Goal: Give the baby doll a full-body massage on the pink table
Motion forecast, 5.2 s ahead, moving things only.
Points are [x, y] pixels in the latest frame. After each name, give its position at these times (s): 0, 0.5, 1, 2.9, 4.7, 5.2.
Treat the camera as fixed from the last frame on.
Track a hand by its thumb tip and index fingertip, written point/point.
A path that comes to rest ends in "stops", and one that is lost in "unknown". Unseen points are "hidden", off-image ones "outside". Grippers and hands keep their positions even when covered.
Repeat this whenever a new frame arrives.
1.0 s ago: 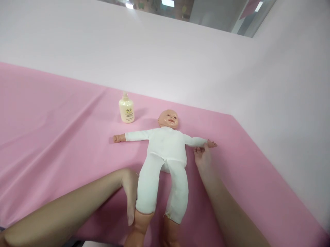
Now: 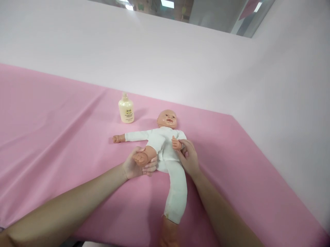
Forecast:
left hand: [145, 148]/[149, 160] [147, 150]/[151, 161] [147, 154]/[152, 165] [137, 152]/[145, 166] [124, 216]/[141, 226] unknown

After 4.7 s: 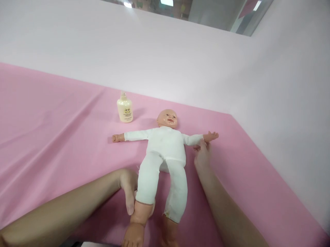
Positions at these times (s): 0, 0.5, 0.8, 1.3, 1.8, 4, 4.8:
right hand: [202, 138]/[203, 136] [205, 139]/[205, 137] [194, 140]/[198, 135] [181, 147]/[181, 138] [176, 149]/[174, 140] [198, 138]/[203, 135] [179, 148]/[176, 140]

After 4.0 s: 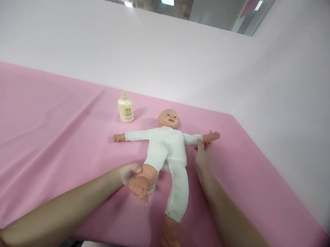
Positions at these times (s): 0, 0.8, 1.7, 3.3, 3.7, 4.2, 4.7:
left hand: [144, 168]/[145, 177] [146, 151]/[149, 164] [132, 186]/[142, 198] unknown
right hand: [198, 138]/[204, 135] [179, 148]/[176, 139] [192, 139]/[198, 133] [201, 139]/[208, 133] [183, 143]/[188, 135] [176, 150]/[173, 142] [176, 149]/[174, 141]

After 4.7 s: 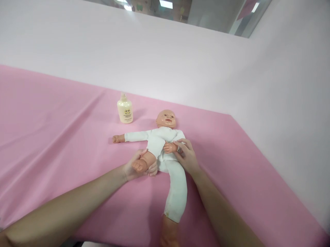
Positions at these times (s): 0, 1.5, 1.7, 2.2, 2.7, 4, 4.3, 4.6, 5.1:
left hand: [148, 146]/[146, 167] [141, 170]/[149, 183] [142, 154]/[147, 168] [150, 150]/[150, 163] [150, 151]/[151, 165] [127, 226]/[143, 222] unknown
right hand: [175, 150]/[173, 142] [196, 140]/[203, 133] [182, 147]/[185, 137] [176, 151]/[171, 143] [175, 151]/[169, 143] [205, 139]/[207, 137] [203, 139]/[208, 136] [199, 139]/[209, 133] [179, 148]/[179, 138]

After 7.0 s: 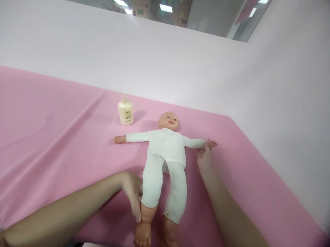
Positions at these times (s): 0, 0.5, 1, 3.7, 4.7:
left hand: [134, 223]/[143, 226] [133, 211]/[147, 214] [147, 154]/[152, 168] [136, 168]/[142, 181] [150, 156]/[153, 169]
right hand: [206, 140]/[208, 138] [204, 141]/[210, 136] [177, 151]/[174, 143] [199, 140]/[206, 133] [178, 150]/[174, 142]

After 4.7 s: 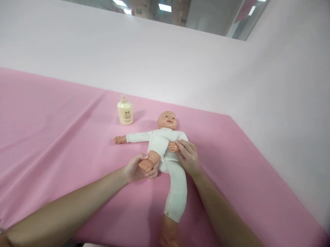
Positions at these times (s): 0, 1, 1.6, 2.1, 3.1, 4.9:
left hand: [149, 155]/[152, 168] [135, 216]/[153, 211] [131, 231]/[145, 231] [137, 165]/[143, 181] [150, 155]/[153, 168] [132, 229]/[147, 231]
right hand: [177, 149]/[173, 141] [207, 140]/[211, 138] [207, 140]/[210, 138] [201, 139]/[209, 133] [177, 149]/[172, 142] [209, 141]/[209, 139]

